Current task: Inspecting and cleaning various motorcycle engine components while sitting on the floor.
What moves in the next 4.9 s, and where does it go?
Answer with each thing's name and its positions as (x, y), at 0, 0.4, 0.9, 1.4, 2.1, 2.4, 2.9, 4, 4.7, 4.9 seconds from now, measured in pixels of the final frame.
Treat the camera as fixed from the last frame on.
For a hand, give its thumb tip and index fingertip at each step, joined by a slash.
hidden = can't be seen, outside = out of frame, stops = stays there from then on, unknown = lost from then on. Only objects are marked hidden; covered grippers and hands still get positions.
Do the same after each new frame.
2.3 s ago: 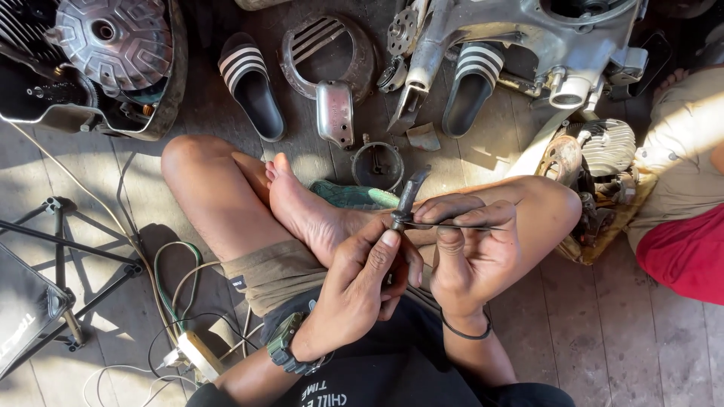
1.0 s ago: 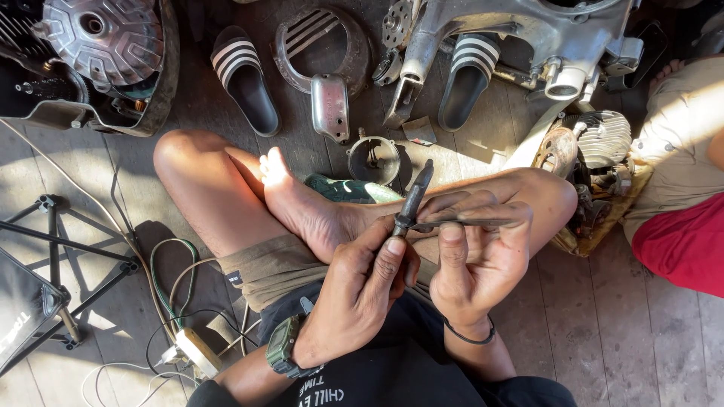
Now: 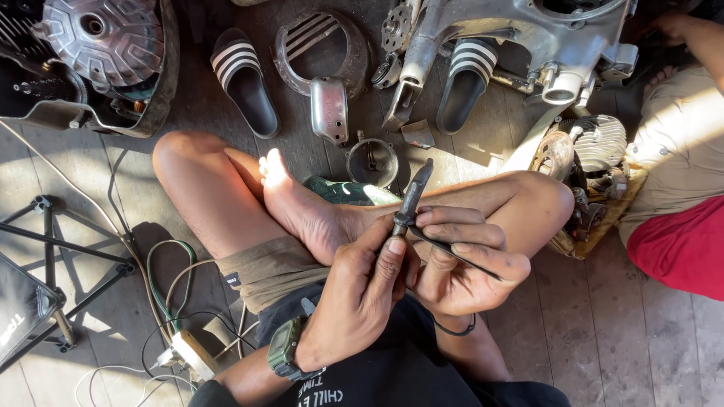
thin flat metal blade: (455, 253) (462, 229) (464, 226) (466, 230) (462, 260) (461, 263) (462, 253) (435, 262) (417, 252) (415, 250)
left hand: (404, 240)/(418, 255) (405, 241)/(415, 258) (406, 241)/(414, 260) (405, 241)/(420, 254) (402, 243)/(423, 256) (404, 243)/(417, 268) (400, 243)/(423, 259) (398, 240)/(416, 256) (390, 233)/(415, 245) (386, 229)/(409, 247)
right hand: (436, 241)/(471, 244) (438, 230)/(470, 220) (441, 229)/(468, 216) (445, 235)/(470, 222) (443, 252)/(477, 254) (439, 246)/(475, 257) (450, 244)/(481, 247) (416, 265)/(452, 266) (408, 266)/(436, 267) (413, 266)/(433, 265)

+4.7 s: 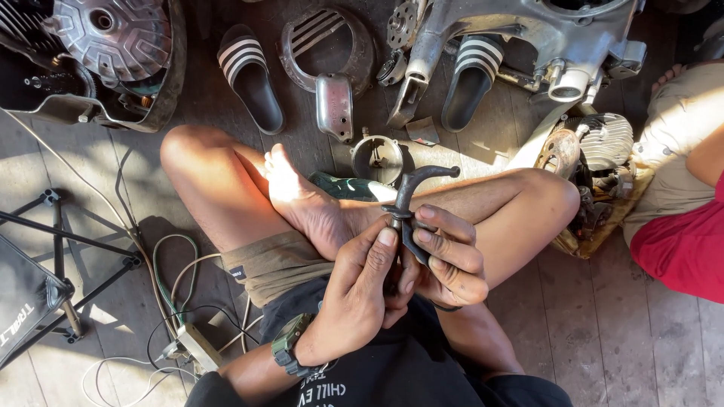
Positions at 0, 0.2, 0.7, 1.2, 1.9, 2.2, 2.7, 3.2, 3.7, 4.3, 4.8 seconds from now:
curved metal lever with shaft: (402, 207) (400, 205) (397, 200) (378, 189) (391, 202) (391, 203) (396, 205) (392, 201) (397, 205) (397, 208) (396, 213)
thin flat metal blade: (420, 251) (418, 249) (414, 240) (401, 209) (419, 223) (419, 221) (414, 227) (419, 217) (423, 220) stops
left hand: (393, 232)/(418, 244) (388, 228)/(412, 246) (383, 222)/(411, 237) (364, 207)/(401, 218) (384, 227)/(413, 214) (387, 231)/(414, 202) (395, 236)/(412, 242) (390, 231)/(414, 215) (391, 234)/(416, 218) (393, 237)/(409, 216) (392, 240)/(400, 245)
right hand: (410, 265)/(439, 266) (415, 265)/(435, 264) (417, 259)/(432, 255) (404, 208)/(408, 214) (405, 224)/(416, 226) (408, 226)/(418, 223) (409, 223)/(421, 224) (411, 217)/(423, 219) (419, 217)/(422, 213) (420, 217)/(422, 211) (416, 226)/(421, 218)

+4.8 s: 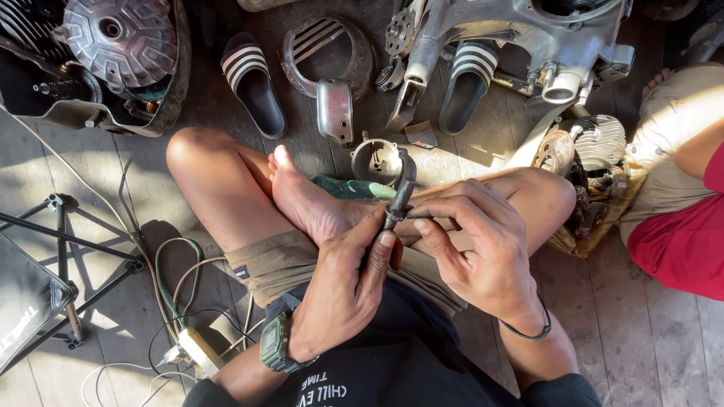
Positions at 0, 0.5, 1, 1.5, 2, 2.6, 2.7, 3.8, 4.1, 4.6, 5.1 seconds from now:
thin flat metal blade: (421, 218) (421, 214) (420, 220) (420, 220) (421, 220) (414, 229) (413, 229) (414, 222) (415, 227) (418, 229) (414, 237)
left hand: (393, 235)/(401, 240) (391, 228)/(410, 219) (394, 233)/(413, 219) (393, 237)/(405, 211) (394, 239)/(404, 218) (394, 238)/(403, 247) (392, 238)/(403, 248) (367, 209)/(398, 255) (366, 206)/(395, 263) (366, 205)/(399, 259) (364, 212)/(396, 261)

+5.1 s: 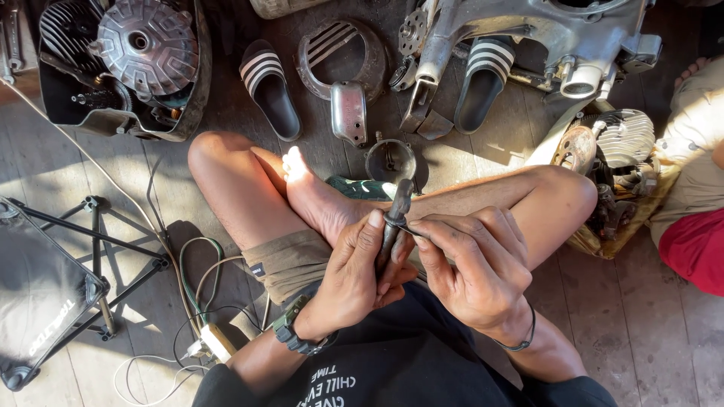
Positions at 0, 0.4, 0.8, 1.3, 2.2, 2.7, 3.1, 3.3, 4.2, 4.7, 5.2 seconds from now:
curved metal lever with shaft: (396, 216) (398, 218) (399, 217) (400, 218) (391, 217) (393, 218) (392, 216) (391, 216) (388, 209) (381, 201) (380, 201)
thin flat metal blade: (415, 232) (414, 238) (418, 229) (418, 231) (408, 233) (411, 229) (408, 228) (406, 228) (399, 226) (398, 216) (396, 219)
left hand: (369, 209)/(401, 258) (374, 215)/(397, 259) (380, 217)/(397, 259) (382, 221)/(399, 260) (376, 214)/(390, 261) (379, 218)/(395, 262) (387, 228)/(401, 259) (385, 234)/(401, 251) (385, 219)/(386, 251) (372, 212)/(369, 239) (372, 210)/(369, 242)
right hand: (419, 228)/(415, 222) (421, 231)/(421, 227) (425, 232)/(429, 220) (429, 235)/(432, 223) (423, 227)/(424, 221) (424, 235)/(426, 225) (419, 232)/(420, 218) (418, 233)/(415, 219) (418, 228)/(410, 215) (410, 217)/(410, 212) (410, 220)/(402, 211)

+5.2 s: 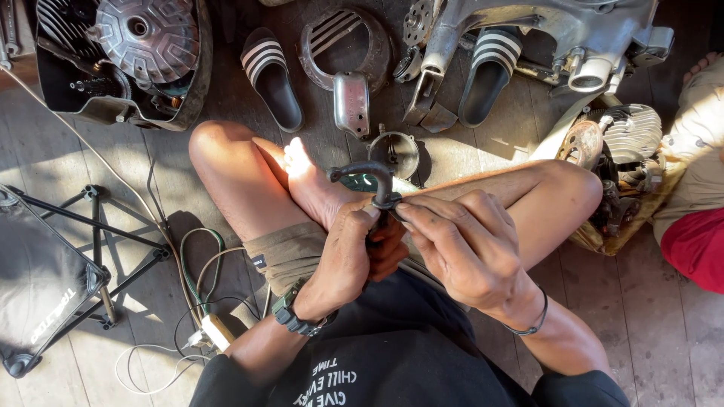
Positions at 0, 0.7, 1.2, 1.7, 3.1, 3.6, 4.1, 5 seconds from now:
curved metal lever with shaft: (384, 194) (386, 201) (391, 203) (378, 168) (336, 129) (339, 120) (347, 123) (411, 139)
thin flat metal blade: (399, 214) (399, 212) (402, 215) (373, 247) hidden hidden hidden (389, 213)
left hand: (375, 204)/(372, 237) (383, 221)/(385, 243) (384, 229)/(387, 248) (374, 186)/(393, 203) (329, 140)/(354, 140) (332, 133)/(370, 126) (344, 127)/(359, 151) (396, 171)/(424, 154)
right hand: (414, 215)/(406, 205) (419, 217)/(413, 210) (422, 222)/(412, 207) (452, 158)/(447, 152) (417, 150)/(418, 148) (405, 156)/(407, 160) (399, 150)/(400, 152) (426, 186)/(432, 178)

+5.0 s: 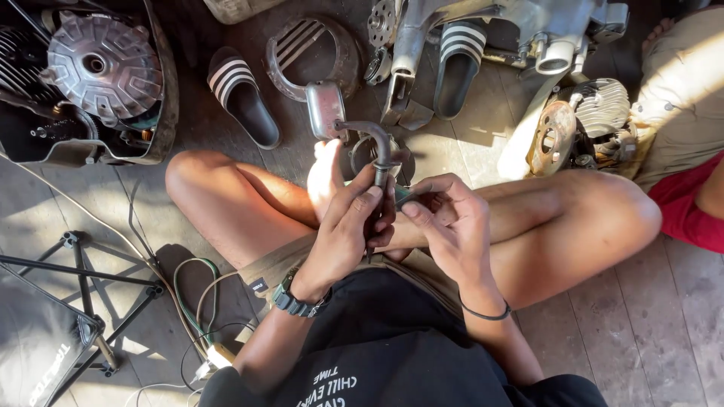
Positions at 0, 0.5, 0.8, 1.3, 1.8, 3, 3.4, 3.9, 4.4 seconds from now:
curved metal lever with shaft: (384, 162) (399, 182) (416, 173) (409, 159) (401, 158) (353, 148) (358, 146) (366, 142) (378, 154)
thin flat metal blade: (371, 240) (387, 248) (397, 254) (394, 248) (391, 242) hidden hidden hidden hidden
small gray sandpaper scrap: (404, 198) (444, 213) (467, 213) hidden hidden hidden hidden hidden hidden
left hand: (373, 197)/(399, 175) (385, 190)/(417, 212) (405, 179)/(439, 192) (401, 186)/(428, 180) (394, 185)/(419, 173) (353, 157)/(375, 146) (355, 156)/(375, 141) (363, 157)/(383, 137) (373, 173)/(404, 174)
right hand: (406, 203)/(412, 194) (443, 213)/(448, 212) (471, 212)/(476, 214) (427, 225)/(420, 172) (418, 219)/(413, 167) (425, 157)/(411, 159) (411, 168)/(415, 156) (412, 167)/(415, 166) (445, 127)/(438, 125)

